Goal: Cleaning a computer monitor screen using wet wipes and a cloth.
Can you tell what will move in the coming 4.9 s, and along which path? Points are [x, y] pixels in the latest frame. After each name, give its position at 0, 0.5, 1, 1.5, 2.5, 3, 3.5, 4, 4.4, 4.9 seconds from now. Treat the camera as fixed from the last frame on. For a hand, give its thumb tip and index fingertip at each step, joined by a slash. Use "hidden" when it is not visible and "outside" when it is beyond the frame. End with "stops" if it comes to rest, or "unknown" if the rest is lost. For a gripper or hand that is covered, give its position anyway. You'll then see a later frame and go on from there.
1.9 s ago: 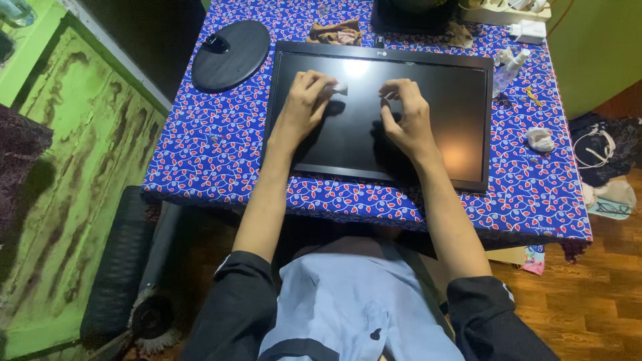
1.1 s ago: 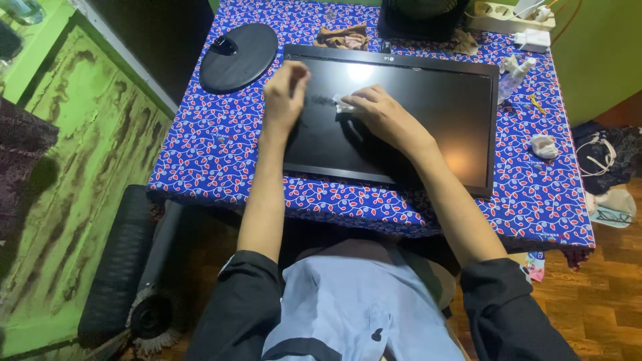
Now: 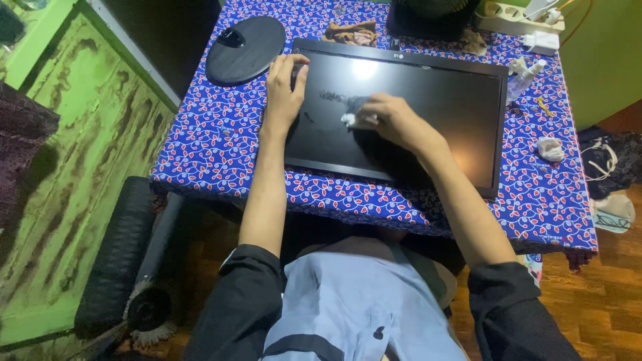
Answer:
white wet wipe: [354, 119] [346, 108] [336, 96] [313, 110] [339, 107] [362, 117] [372, 110] [354, 98] [388, 99] [384, 108]
left hand: [305, 67]/[306, 62] [301, 62]/[306, 62] [298, 59]/[305, 61] [298, 59]/[306, 62] [341, 110]/[340, 99] [359, 124]/[364, 112] [372, 113]/[373, 104] [350, 103]/[353, 92] [391, 101]/[390, 90] [380, 109]/[384, 102]
right hand: [364, 123]/[359, 119] [351, 111]/[349, 107] [341, 101]/[343, 96] [323, 112]/[318, 108] [485, 88]/[495, 81] [432, 109]/[436, 98] stops

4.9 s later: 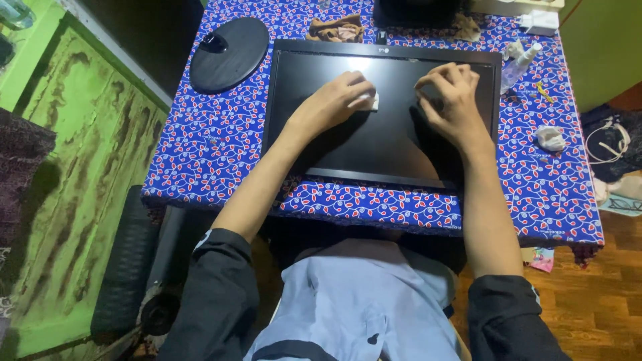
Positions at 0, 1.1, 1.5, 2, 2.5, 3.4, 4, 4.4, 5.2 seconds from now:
white wet wipe: [370, 101] [370, 99] [373, 94] [392, 111] [386, 94] [377, 106] [409, 112] [409, 101] [426, 100]
left hand: [366, 103]/[369, 95] [367, 102]/[368, 95] [368, 96]/[368, 89] [388, 113]/[389, 107] [383, 95]/[379, 89] [370, 112]/[368, 104] [405, 115]/[401, 106] [404, 102]/[398, 97] [416, 104]/[419, 98]
right hand: [420, 97]/[419, 87] [443, 97]/[424, 94] [438, 97]/[426, 95] [435, 97]/[423, 93] [437, 95]/[426, 93] [438, 93]/[426, 94] [517, 85]/[504, 62] [500, 74]/[504, 59] [482, 110]/[474, 94]

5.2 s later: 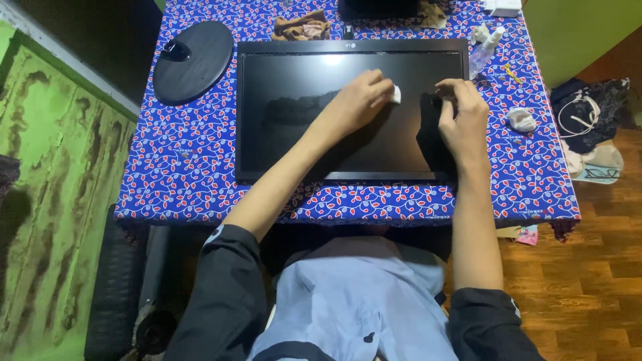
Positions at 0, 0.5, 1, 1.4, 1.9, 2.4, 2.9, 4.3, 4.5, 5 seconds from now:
white wet wipe: [395, 94] [413, 102] [424, 99] [436, 100] [427, 102] [428, 91] [437, 93] [404, 95] [392, 110] [379, 114]
left hand: [386, 99]/[388, 93] [404, 103]/[406, 97] [413, 100]/[417, 96] [428, 104]/[430, 97] [415, 87]/[421, 68] [284, 58]/[279, 61] [280, 70]/[273, 65] [272, 66]/[269, 74] [270, 65]/[269, 71] [273, 64]/[267, 67]
right hand: [451, 99]/[441, 84] [450, 94]/[446, 83] [461, 90]/[456, 80] [473, 93]/[465, 74] [450, 101]/[447, 91] [453, 94]/[442, 81] [459, 101]/[449, 89] [431, 105]/[415, 94] [421, 117]/[403, 108] [405, 113]/[391, 104]

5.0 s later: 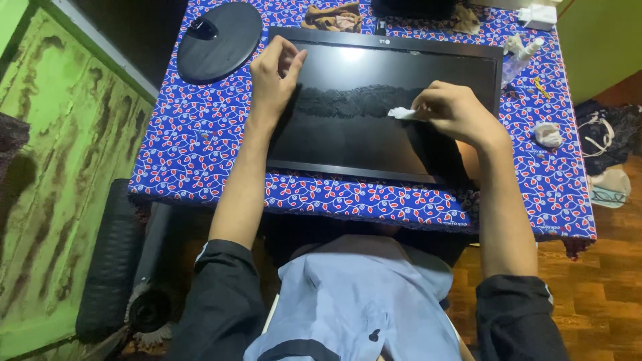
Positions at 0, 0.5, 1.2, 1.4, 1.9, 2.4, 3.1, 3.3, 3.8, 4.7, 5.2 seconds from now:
white wet wipe: [403, 113] [386, 105] [362, 93] [351, 112] [349, 86] [320, 98] [293, 85] [276, 106] [267, 110] [261, 106] [276, 89]
left hand: [301, 50]/[294, 52] [299, 53]/[294, 49] [290, 45]/[286, 67] [287, 43]/[285, 65] [284, 43]/[287, 64] [270, 39]/[282, 47] [243, 31]/[268, 44] [241, 31]/[266, 43] [236, 30]/[263, 42] stops
right hand: [430, 115]/[418, 104] [407, 103]/[405, 94] [377, 103]/[374, 99] [371, 104]/[367, 97] [358, 87]/[359, 81] [336, 111]/[332, 107] [306, 90]/[308, 86] [292, 114]/[293, 107] [281, 100]/[279, 93] [267, 98]/[271, 93] [288, 94]/[290, 89]

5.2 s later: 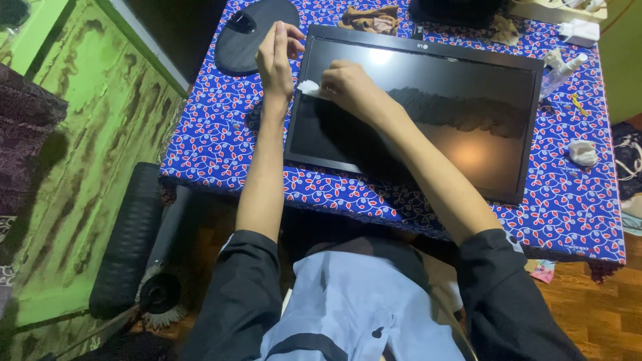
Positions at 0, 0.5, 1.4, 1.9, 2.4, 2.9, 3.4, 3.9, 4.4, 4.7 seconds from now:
white wet wipe: [310, 88] [323, 95] [349, 95] [369, 91] [378, 107] [388, 120] [403, 116] [434, 101] [450, 100] [450, 107]
left hand: [276, 25]/[300, 38] [282, 28]/[304, 43] [291, 32]/[311, 47] [315, 38]/[328, 55] [363, 78]/[362, 75] [376, 95]/[373, 89] [377, 101]/[376, 93] stops
right hand: [321, 94]/[324, 89] [339, 109]/[337, 108] [364, 99]/[369, 95] [385, 103]/[384, 97] [395, 124]/[394, 115] [405, 129]/[406, 122] [427, 113]/[427, 106] [451, 106]/[455, 98] [465, 108]/[466, 101] [472, 111]/[473, 106]

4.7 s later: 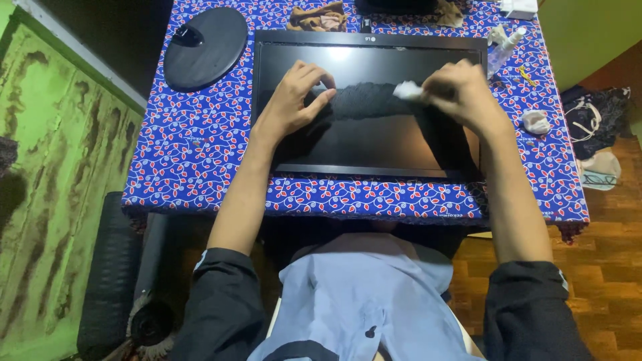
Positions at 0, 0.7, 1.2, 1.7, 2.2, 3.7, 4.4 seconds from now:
white wet wipe: [408, 91] [418, 108] [436, 103] [449, 98] [443, 90] [345, 109] [325, 86]
left hand: [333, 96]/[330, 89] [334, 97]/[330, 90] [335, 100]/[333, 92] [336, 101]/[333, 93] [335, 101]/[331, 94] [308, 68]/[306, 67] [289, 55]/[288, 55]
right hand: [430, 92]/[429, 87] [438, 114]/[438, 103] [456, 98]/[459, 89] [467, 100]/[468, 91] [455, 100]/[456, 91] [363, 101]/[366, 95] [340, 99]/[338, 98]

